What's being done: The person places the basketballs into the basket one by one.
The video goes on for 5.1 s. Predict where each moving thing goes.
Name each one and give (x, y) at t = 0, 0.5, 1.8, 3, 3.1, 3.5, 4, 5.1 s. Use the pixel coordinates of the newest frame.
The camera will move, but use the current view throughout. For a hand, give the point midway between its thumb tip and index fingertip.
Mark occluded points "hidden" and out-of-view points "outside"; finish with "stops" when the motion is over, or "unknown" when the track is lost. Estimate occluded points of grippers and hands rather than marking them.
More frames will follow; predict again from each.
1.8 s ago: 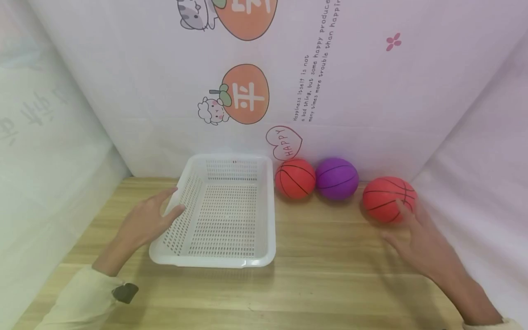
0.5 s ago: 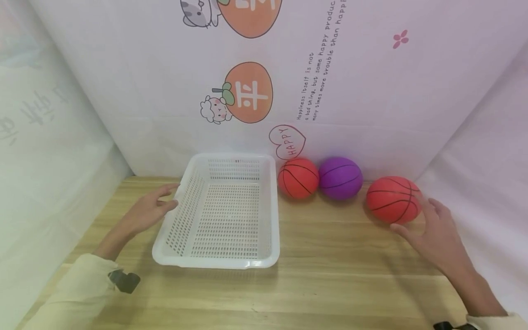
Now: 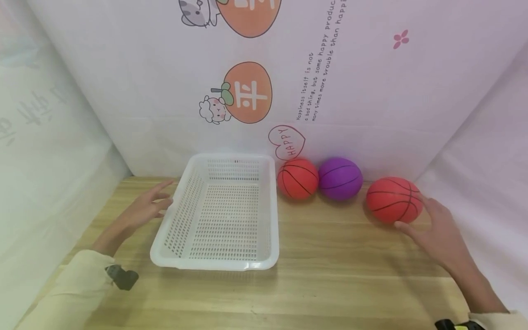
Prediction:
right hand: (412, 206) (425, 197) (422, 195) (405, 193) (404, 193) (404, 194) (405, 196) (406, 191)

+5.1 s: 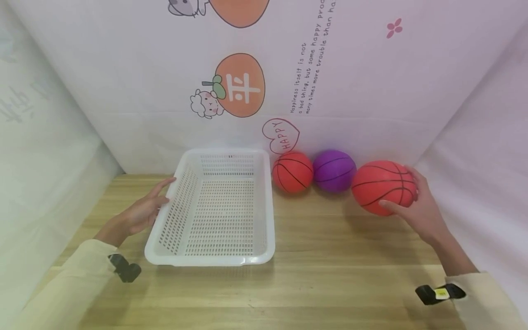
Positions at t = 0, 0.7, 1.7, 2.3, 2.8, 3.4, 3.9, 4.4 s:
red mini basketball: (384, 188) (368, 184) (343, 180) (330, 181) (317, 182) (303, 182) (288, 185) (274, 190)
right hand: (400, 182) (381, 179) (354, 178) (341, 176) (328, 178) (316, 178) (301, 180) (286, 186)

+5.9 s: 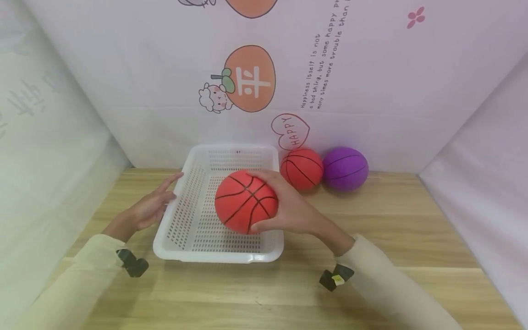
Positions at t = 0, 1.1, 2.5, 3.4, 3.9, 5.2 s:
red mini basketball: (246, 202) (236, 218) (236, 226) (240, 227) stops
right hand: (254, 200) (239, 217) (240, 226) (247, 223) (246, 219) (273, 201)

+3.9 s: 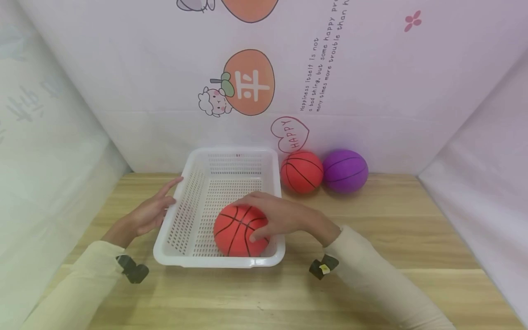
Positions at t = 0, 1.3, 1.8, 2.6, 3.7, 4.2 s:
right hand: (246, 222) (274, 204) (288, 197) (312, 190) (345, 184) (358, 182)

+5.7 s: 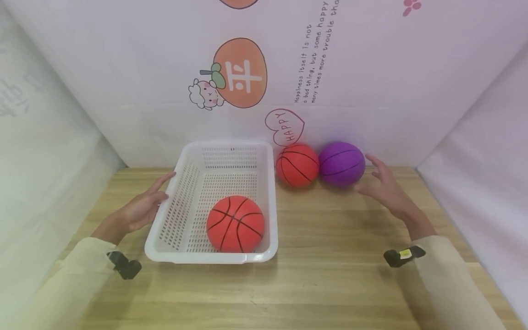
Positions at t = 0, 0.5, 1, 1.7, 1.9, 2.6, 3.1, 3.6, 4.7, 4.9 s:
purple mini basketball: (342, 164) (342, 164) (342, 164) (342, 165) (342, 164) (341, 165) (342, 165) (346, 164) (353, 162) (353, 162)
right hand: (368, 170) (367, 166) (362, 162) (358, 156) (357, 153) (354, 156) (354, 155) (359, 154) (364, 152) (364, 151)

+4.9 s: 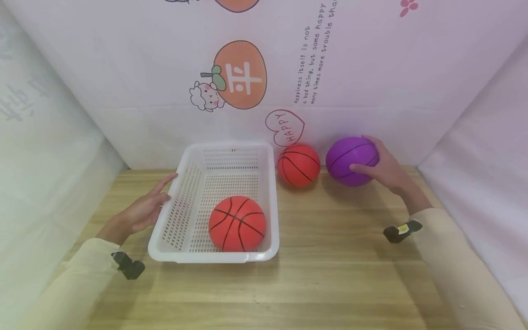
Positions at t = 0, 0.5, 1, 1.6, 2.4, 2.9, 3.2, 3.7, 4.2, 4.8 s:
purple mini basketball: (352, 161) (350, 157) (339, 152) (325, 147) (299, 142) (286, 143) (276, 145) (263, 150) (252, 153) (243, 158)
right hand: (364, 150) (363, 145) (351, 140) (335, 136) (308, 130) (294, 132) (283, 132) (270, 138) (259, 142) (249, 147)

